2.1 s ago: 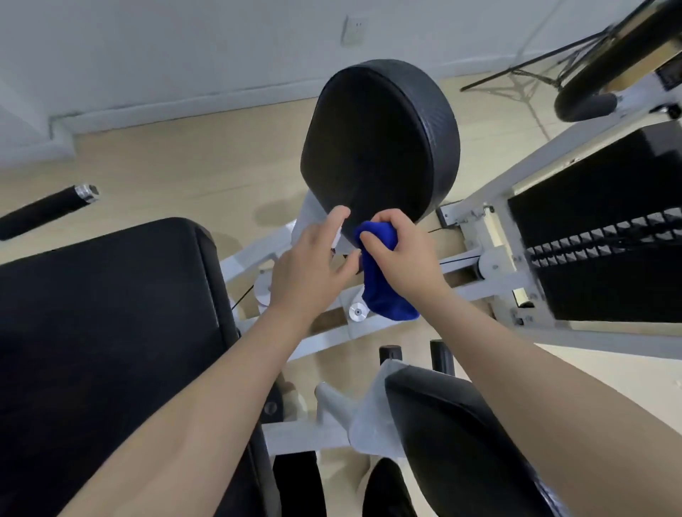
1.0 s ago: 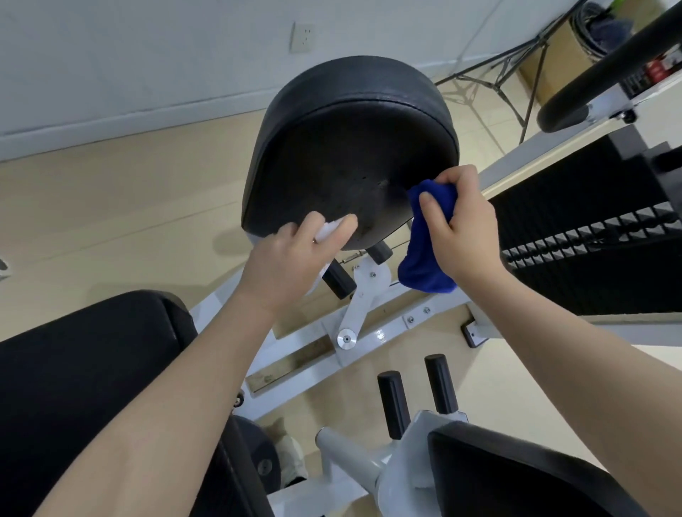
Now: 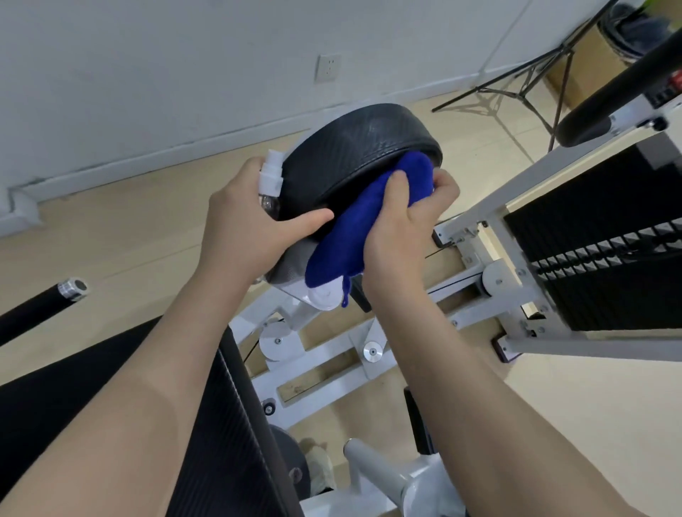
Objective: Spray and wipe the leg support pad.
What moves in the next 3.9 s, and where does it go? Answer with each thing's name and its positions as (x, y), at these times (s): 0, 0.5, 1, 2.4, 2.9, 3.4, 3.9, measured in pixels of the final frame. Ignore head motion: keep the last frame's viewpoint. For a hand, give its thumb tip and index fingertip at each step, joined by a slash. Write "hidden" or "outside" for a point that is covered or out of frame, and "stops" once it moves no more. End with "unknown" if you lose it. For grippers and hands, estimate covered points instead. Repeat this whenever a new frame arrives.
small clear spray bottle: (267, 203) (267, 205) (269, 204) (272, 200) (267, 207) (260, 229) (265, 235)
blue cleaning cloth: (360, 222) (374, 212) (370, 224) (379, 214) (394, 188) (380, 179) (357, 206)
black oval leg support pad: (346, 181) (347, 178) (361, 174) (366, 166) (360, 175) (356, 182) (365, 182)
left hand: (331, 207)/(289, 182) (327, 206)/(289, 181) (328, 208)/(297, 170) (337, 205)/(304, 170) (329, 210)/(297, 176) (287, 196)/(292, 190) (292, 194)/(294, 187)
right hand: (399, 184)/(413, 181) (430, 179)/(440, 165) (419, 195)/(431, 190) (413, 179)/(430, 167) (401, 183)/(410, 152) (375, 195)/(371, 167) (351, 208)/(339, 202)

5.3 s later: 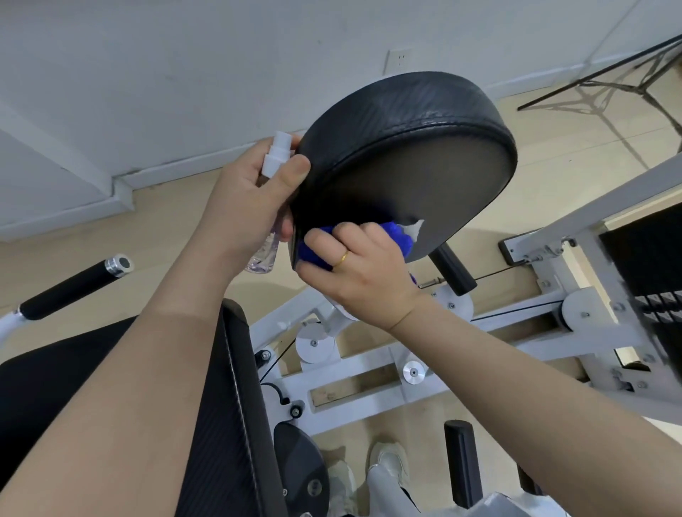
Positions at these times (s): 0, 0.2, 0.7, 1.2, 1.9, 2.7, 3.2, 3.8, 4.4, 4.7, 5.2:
small clear spray bottle: (270, 203) (268, 204) (266, 201) (267, 200) (267, 205) (271, 199) (273, 193) (401, 134) (474, 125) (510, 166) (519, 266)
blue cleaning cloth: (357, 240) (360, 235) (353, 242) (357, 256) (425, 251) (397, 254) (457, 254) (560, 254) (662, 286) (658, 280) (640, 292)
black oval leg support pad: (403, 168) (402, 168) (402, 166) (399, 164) (395, 170) (400, 166) (402, 173) (451, 190) (496, 216) (490, 212) (483, 198)
left hand: (302, 150)/(310, 145) (316, 183)/(316, 146) (319, 185)/(315, 151) (317, 177)/(312, 149) (314, 178)/(311, 150) (313, 170)/(311, 145) (312, 170)/(317, 138) (406, 136)/(426, 43) (485, 127)/(460, 92) (518, 168)/(490, 142) (482, 303)/(533, 250)
right hand: (325, 236)/(315, 252) (320, 233)/(311, 244) (296, 242)/(294, 262) (305, 274)/(320, 284) (395, 287)/(405, 293) (371, 286)/(373, 288) (429, 249)/(420, 259) (573, 217)/(535, 141) (659, 253)/(587, 194) (651, 247)/(586, 187) (665, 247)/(605, 206)

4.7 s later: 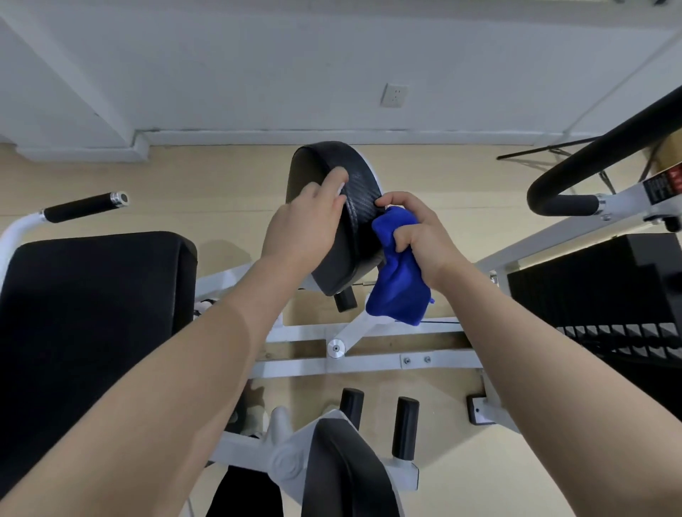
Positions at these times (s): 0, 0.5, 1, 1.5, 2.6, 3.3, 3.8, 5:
small clear spray bottle: (341, 190) (350, 251) (314, 172) (328, 173) (319, 187) (328, 227) (309, 209) (311, 194)
blue cleaning cloth: (399, 269) (405, 280) (375, 222) (373, 225) (366, 281) (360, 266) (391, 235) hidden
black oval leg support pad: (339, 215) (336, 206) (338, 217) (338, 215) (344, 210) (324, 187) (329, 197) (336, 253)
left hand: (339, 191)/(337, 174) (329, 270)/(353, 242) (333, 157)/(299, 119) (335, 169)/(327, 154) (342, 176)/(325, 148) (361, 221)/(304, 186) (336, 189)/(310, 178) (347, 202)/(349, 181)
right hand: (398, 250)/(375, 210) (418, 256)/(402, 227) (369, 197)/(373, 166) (366, 203)/(358, 175) (369, 278)/(368, 266) (374, 253)/(381, 238) (394, 222)/(399, 201) (354, 216)/(347, 214)

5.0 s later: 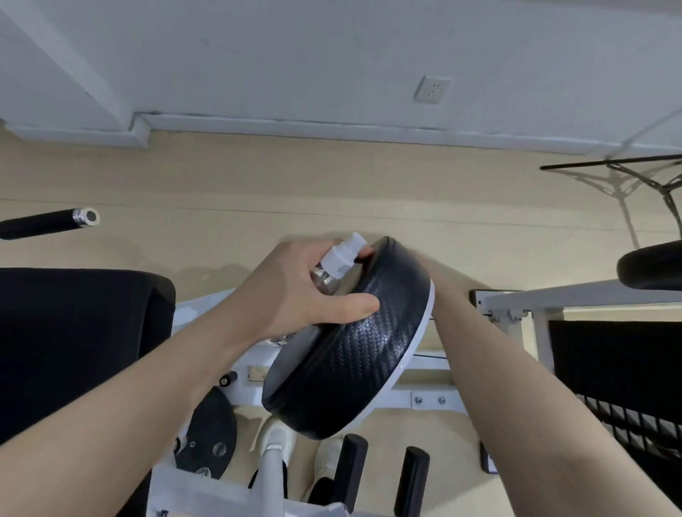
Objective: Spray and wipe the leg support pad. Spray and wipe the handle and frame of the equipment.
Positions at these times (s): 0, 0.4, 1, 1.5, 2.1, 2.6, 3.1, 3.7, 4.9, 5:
small clear spray bottle: (322, 277) (321, 281) (321, 281) (327, 275) (348, 335) outside hidden hidden hidden hidden
blue cleaning cloth: hidden hidden hidden (406, 220) (449, 419) outside hidden hidden hidden hidden
black oval leg support pad: (352, 339) (351, 336) (352, 332) (360, 309) (352, 266) stops
left hand: (377, 304)/(380, 253) (371, 306)/(386, 263) (374, 304)/(379, 253) (385, 285)/(367, 258) (351, 350)/(365, 299) outside unknown
right hand: (377, 265)/(369, 263) (378, 259)/(372, 256) (381, 259)/(368, 254) (410, 227)/(388, 209) (455, 412)/(422, 379) outside unknown

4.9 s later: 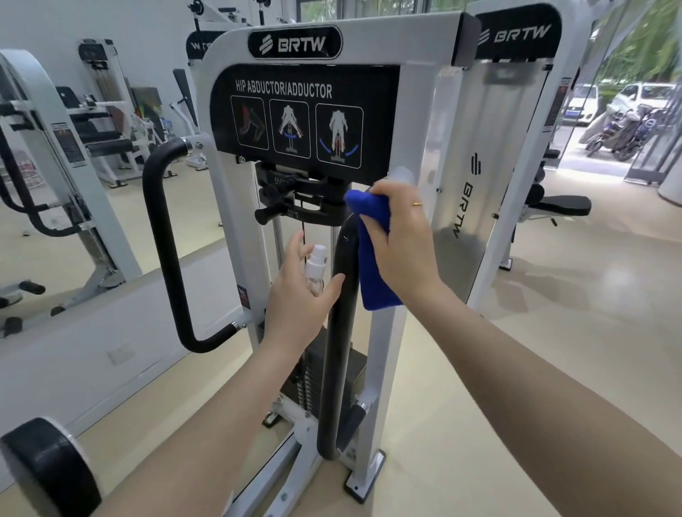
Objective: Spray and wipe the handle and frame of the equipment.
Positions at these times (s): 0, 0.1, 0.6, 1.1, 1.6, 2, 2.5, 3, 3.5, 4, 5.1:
small clear spray bottle: (314, 279) (307, 272) (320, 281) (315, 293) (317, 293) (317, 291) (284, 305) (285, 307) (321, 292) (322, 303) (319, 305)
blue cleaning cloth: (372, 250) (355, 245) (369, 234) (383, 217) (396, 209) (379, 230) (359, 310) (359, 318) (390, 222) (397, 243) (373, 242)
left hand: (339, 271)/(302, 226) (334, 263)/(313, 238) (350, 277)/(337, 264) (345, 279)/(336, 266) (345, 277)/(333, 249) (346, 276)/(325, 242) (303, 284)/(275, 258) (305, 292)/(291, 266) (347, 273)/(340, 266) (339, 276)/(334, 268) (339, 276)/(334, 274)
right hand: (365, 213)/(369, 195) (349, 222)/(347, 206) (353, 192)/(348, 176) (370, 163)/(358, 147) (388, 163)/(373, 152) (358, 181)/(350, 165) (334, 268)/(316, 261) (351, 288)/(362, 266) (391, 193)/(407, 175) (406, 202)/(419, 200) (378, 231)/(373, 204)

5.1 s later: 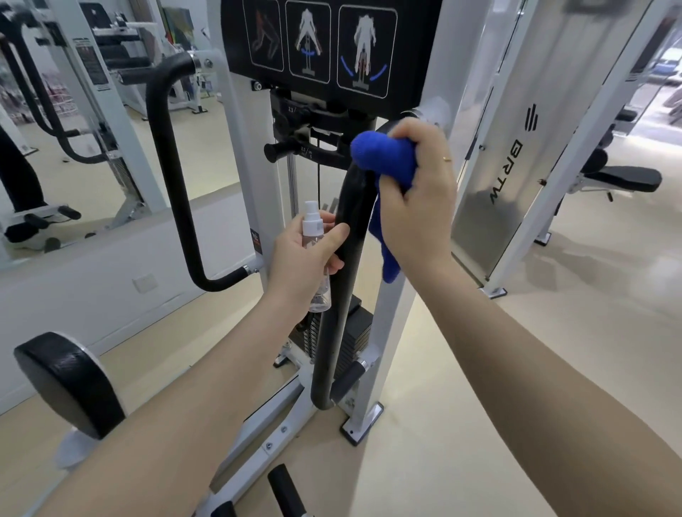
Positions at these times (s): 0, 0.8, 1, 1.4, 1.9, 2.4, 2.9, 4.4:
small clear spray bottle: (315, 256) (277, 272) (280, 283) (309, 302) (307, 308) (285, 302) (275, 308) (273, 372)
blue cleaning cloth: (384, 187) (348, 245) (338, 307) (365, 254) (368, 266) (353, 267) (334, 257) (339, 427)
left hand: (341, 225)/(336, 221) (288, 239)/(290, 236) (290, 249)/(291, 248) (329, 285)/(328, 276) (329, 285)/(323, 277) (308, 274)/(307, 272) (294, 278)/(293, 276) (290, 356)/(291, 351)
right hand: (392, 173)/(389, 136) (351, 224)/(324, 218) (342, 294)/(323, 282) (370, 219)/(372, 197) (369, 248)/(373, 229) (357, 266)/(358, 231) (342, 233)/(326, 230) (336, 412)/(317, 393)

